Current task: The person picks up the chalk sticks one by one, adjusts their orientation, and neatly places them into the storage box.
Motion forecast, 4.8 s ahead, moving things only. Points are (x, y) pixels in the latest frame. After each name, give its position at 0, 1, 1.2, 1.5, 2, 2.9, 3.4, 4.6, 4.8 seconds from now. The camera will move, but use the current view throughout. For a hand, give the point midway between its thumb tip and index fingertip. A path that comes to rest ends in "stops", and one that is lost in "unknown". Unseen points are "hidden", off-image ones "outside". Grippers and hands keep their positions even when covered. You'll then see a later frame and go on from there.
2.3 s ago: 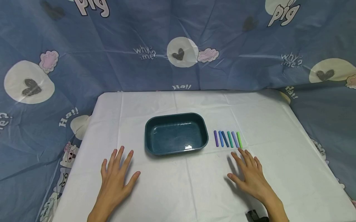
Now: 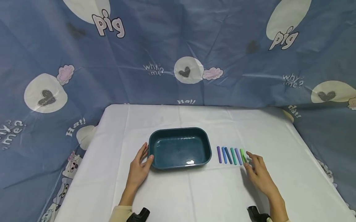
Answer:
lime green chalk stick: (243, 156) (242, 154) (242, 155) (244, 155) (245, 155) (245, 153) (241, 148) (226, 141) (224, 139)
right hand: (242, 158) (239, 154) (238, 154) (240, 154) (241, 153) (241, 151) (237, 147) (222, 139) (220, 138)

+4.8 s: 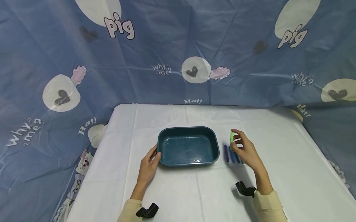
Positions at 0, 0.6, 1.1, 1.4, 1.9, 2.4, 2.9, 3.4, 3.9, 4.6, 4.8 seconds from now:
lime green chalk stick: (231, 138) (222, 137) (217, 137) (209, 137) (202, 139) (198, 139) (194, 140) (193, 139) (188, 139) (176, 141) (174, 142)
right hand: (227, 137) (217, 136) (212, 135) (204, 136) (197, 138) (194, 138) (190, 139) (188, 138) (184, 138) (171, 140) (169, 141)

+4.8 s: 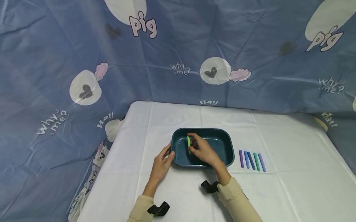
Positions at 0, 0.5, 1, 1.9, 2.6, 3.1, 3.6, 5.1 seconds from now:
lime green chalk stick: (189, 142) (186, 144) (186, 147) (187, 147) (186, 148) stops
right hand: (184, 141) (181, 143) (180, 145) (180, 144) (180, 145) (180, 143) (183, 142) (200, 137)

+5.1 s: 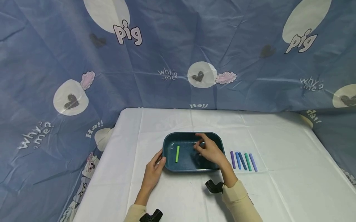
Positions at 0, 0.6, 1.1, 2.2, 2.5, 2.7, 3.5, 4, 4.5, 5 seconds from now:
right hand: (191, 140) (197, 137) (201, 137) (210, 135) (212, 135) (214, 134) (225, 137) (238, 141) (248, 147) (252, 154)

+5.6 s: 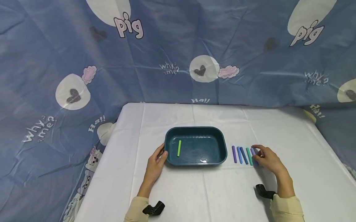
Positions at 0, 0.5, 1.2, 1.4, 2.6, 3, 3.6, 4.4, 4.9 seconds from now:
lavender chalk stick: (254, 155) (255, 153) (257, 149) (255, 148) (242, 141) (238, 139) (233, 138) (230, 138) (224, 137)
right hand: (248, 151) (249, 152) (253, 146) (251, 145) (238, 139) (234, 136) (230, 135) (226, 135) (221, 135)

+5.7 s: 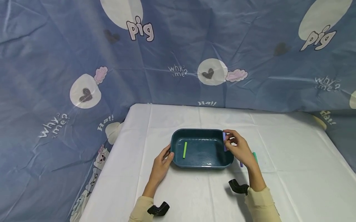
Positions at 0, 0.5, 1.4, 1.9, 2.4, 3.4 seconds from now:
lavender chalk stick: (225, 139) (220, 139) (217, 139) (211, 140) (206, 140) (195, 147)
right hand: (221, 137) (216, 137) (212, 137) (206, 137) (202, 138) (191, 144)

